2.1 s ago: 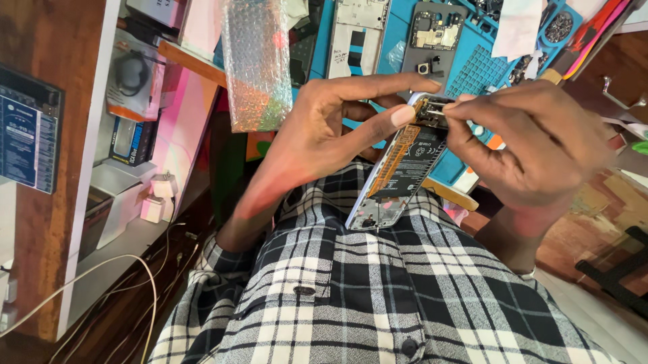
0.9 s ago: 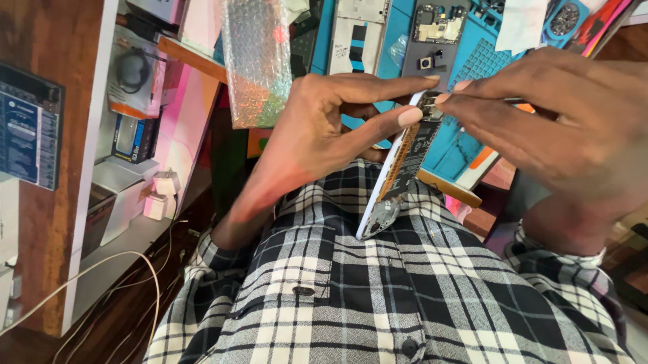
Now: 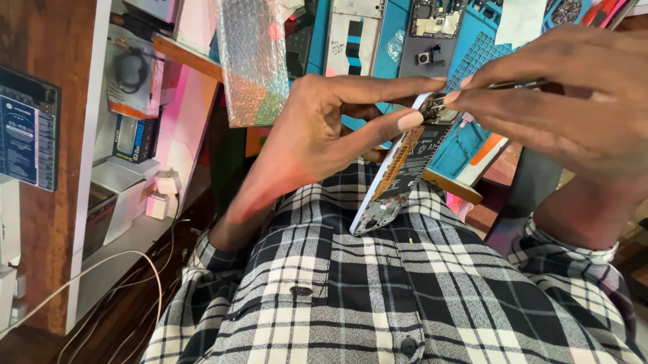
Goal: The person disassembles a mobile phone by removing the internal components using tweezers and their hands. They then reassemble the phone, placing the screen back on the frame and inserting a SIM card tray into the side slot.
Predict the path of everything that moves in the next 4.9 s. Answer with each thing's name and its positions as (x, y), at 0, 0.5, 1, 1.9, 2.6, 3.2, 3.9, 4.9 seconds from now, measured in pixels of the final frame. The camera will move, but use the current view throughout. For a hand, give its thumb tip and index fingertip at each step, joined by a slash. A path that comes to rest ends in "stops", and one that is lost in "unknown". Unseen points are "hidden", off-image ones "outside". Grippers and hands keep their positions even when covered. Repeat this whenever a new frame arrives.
opened smartphone with pale lavender frame: (403, 165) (403, 157) (403, 151) (404, 149) (396, 152) (364, 124) (275, 90) (401, 134)
metal tweezers: (501, 86) (525, 102) (506, 96) (516, 105) (441, 138) (407, 154) stops
left hand: (417, 122)/(433, 87) (406, 113)/(419, 78) (388, 99)/(403, 72) (396, 91)/(403, 70) (412, 118)/(413, 89) (382, 129)/(396, 61) (317, 68)/(264, 20) (433, 140)/(444, 89)
right hand: (471, 116)/(449, 96) (480, 114)/(471, 91) (448, 95)/(457, 79) (449, 95)/(457, 78) (423, 132)/(424, 118) (519, 102)/(530, 98) (425, 103)/(443, 99) (435, 128)/(448, 112)

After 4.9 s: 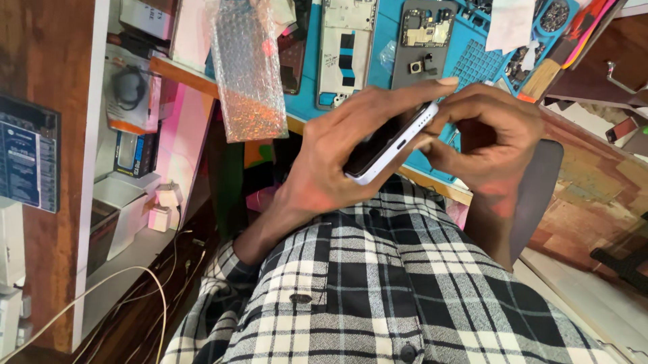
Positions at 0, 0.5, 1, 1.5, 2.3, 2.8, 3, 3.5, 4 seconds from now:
opened smartphone with pale lavender frame: (390, 144) (400, 146) (342, 103) (367, 124) (377, 115) (368, 99) (367, 101) (388, 117) (395, 122)
small flat razor blade: (514, 90) (514, 90) (514, 90) (514, 90) hidden hidden hidden hidden (489, 96)
silver precision screwdriver: (489, 104) (489, 104) (489, 104) (489, 104) (488, 102) (438, 116) stops
left hand: (421, 148)/(427, 100) (412, 153)/(436, 101) (375, 94)/(377, 54) (389, 124)/(399, 82) (394, 115)/(411, 78) (390, 97)/(394, 55) (392, 100)/(397, 58) (405, 123)/(421, 80) (398, 129)/(430, 81)
right hand: (425, 135)/(436, 119) (422, 130)/(439, 114) (385, 145)/(389, 130) (417, 127)/(414, 117) (493, 85)/(504, 81) (503, 98)/(509, 77) (490, 97)/(493, 65) (479, 101)/(482, 81) (477, 107)/(477, 72)

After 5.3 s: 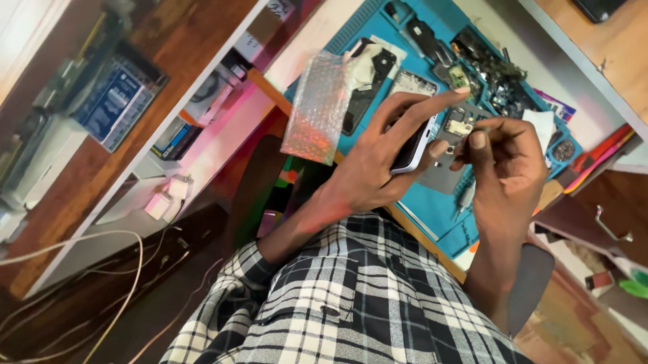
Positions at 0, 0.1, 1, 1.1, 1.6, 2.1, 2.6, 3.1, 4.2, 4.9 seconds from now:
opened smartphone with pale lavender frame: (414, 145) (404, 148) (411, 147) (411, 146) (417, 137) (434, 141) (447, 151) (447, 153) stops
small flat razor blade: (469, 140) (453, 143) (453, 142) (451, 140) (461, 139) (500, 154) (490, 175) (484, 179) (486, 185) (481, 181)
left hand: (443, 148)/(451, 104) (432, 150)/(441, 106) (443, 149)/(453, 111) (443, 149)/(453, 111) (455, 145)/(461, 106) (457, 150)/(464, 92) (474, 128)/(473, 104) (465, 123)/(467, 106) (466, 128)/(464, 120) (475, 123)/(472, 113)
right hand: (475, 133)/(478, 129) (467, 136)/(469, 131) (461, 146)/(451, 133) (462, 146)/(450, 141) (454, 148)/(449, 139) (502, 157)/(496, 150) (486, 185)/(497, 164) (477, 192)/(490, 173) (464, 198)/(479, 190) (471, 194)/(489, 180)

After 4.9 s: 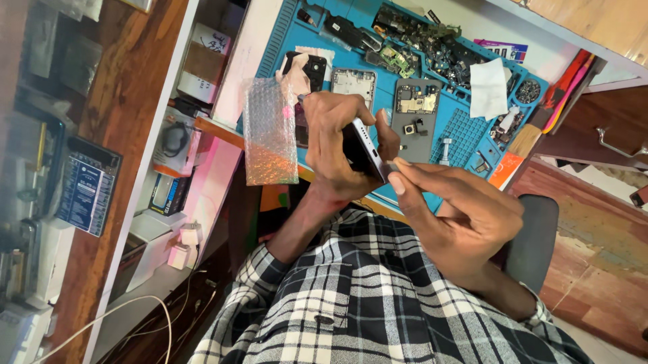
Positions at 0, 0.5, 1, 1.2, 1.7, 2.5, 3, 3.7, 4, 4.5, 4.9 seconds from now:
opened smartphone with pale lavender frame: (364, 151) (363, 148) (345, 146) (338, 144) (325, 148) (325, 155) (333, 158) (341, 152) (338, 152) (349, 154) (361, 151)
small flat razor blade: (390, 168) (388, 167) (372, 162) (364, 160) (347, 160) (349, 167) (356, 167) (349, 168) (354, 162) (366, 166) (407, 146)
left hand: (381, 110)/(364, 105) (388, 110)/(366, 107) (365, 107)/(340, 100) (357, 103)/(331, 99) (344, 106)/(316, 107) (340, 114)/(315, 113) (348, 121)/(322, 117) (357, 122)/(328, 109) (354, 114)/(327, 109) (363, 117)/(340, 108) (381, 126)/(361, 108)
right hand: (399, 178)/(409, 161) (403, 172)/(404, 152) (389, 167)/(395, 151) (381, 168)/(388, 151) (367, 169)/(369, 150) (368, 169)/(374, 155) (374, 161)/(377, 146) (365, 166)/(376, 151) (373, 162)/(376, 143) (385, 168)/(392, 147) (423, 146)/(415, 132)

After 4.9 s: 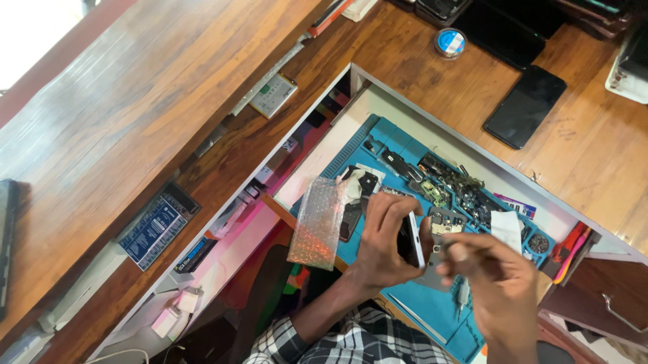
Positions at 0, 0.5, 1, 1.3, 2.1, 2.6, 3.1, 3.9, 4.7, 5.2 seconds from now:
opened smartphone with pale lavender frame: (411, 240) (399, 228) (402, 233) (408, 232) (414, 228) (416, 232) (437, 251) (418, 271) (421, 288) (414, 295)
small flat razor blade: (446, 246) (479, 258) (505, 267) (519, 272) (510, 275) (503, 277) stops
left hand: (429, 225)/(419, 208) (429, 225)/(423, 213) (431, 230)/(425, 219) (435, 230)/(432, 218) (450, 229)/(436, 206) (467, 231)/(432, 191) (425, 213)/(432, 201) (394, 230)/(403, 221) (393, 242)/(404, 236) (387, 260)/(388, 247)
right hand: (456, 250)/(449, 238) (501, 275)/(496, 261) (517, 273)/(518, 259) (528, 278)/(529, 264) (448, 277)/(470, 240) (401, 267)/(419, 215) (501, 263)/(405, 235) (464, 277)/(402, 280) (464, 268)/(398, 284) (451, 276)/(391, 298)

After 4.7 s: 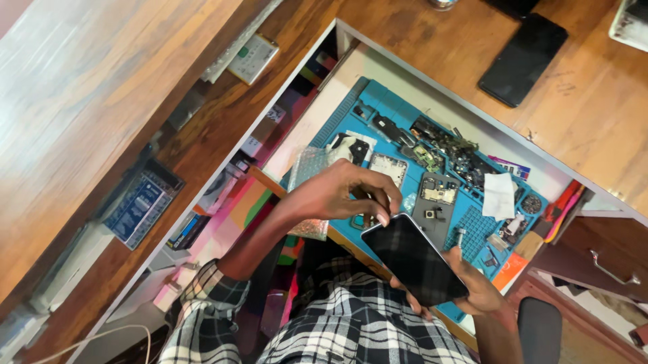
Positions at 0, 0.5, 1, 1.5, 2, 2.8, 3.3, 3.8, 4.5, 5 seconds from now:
opened smartphone with pale lavender frame: (414, 260) (407, 266) (416, 279) (424, 243) (429, 242) (426, 233) (443, 223) (510, 197) (492, 199) (486, 190)
SIM card tray: hidden hidden hidden (389, 197) (394, 197) (390, 186) (382, 177) (381, 194) (422, 219) (424, 221)
left hand: (383, 214)/(395, 208) (378, 233)/(379, 220) (382, 249)/(383, 242) (394, 198)/(403, 188) (399, 197)/(408, 187) (391, 180)/(401, 174) (376, 173)/(386, 171) (387, 194)/(387, 188) (409, 221)/(426, 208) (416, 221)/(417, 214)
right hand: (457, 237)/(390, 256) (444, 245)/(384, 271) (449, 263)/(402, 296) (453, 231)/(413, 239) (454, 225)/(410, 237) (466, 223)/(414, 234) (478, 231)/(430, 230) (509, 226)/(491, 199) (499, 209)/(469, 192) (489, 204)/(468, 180)

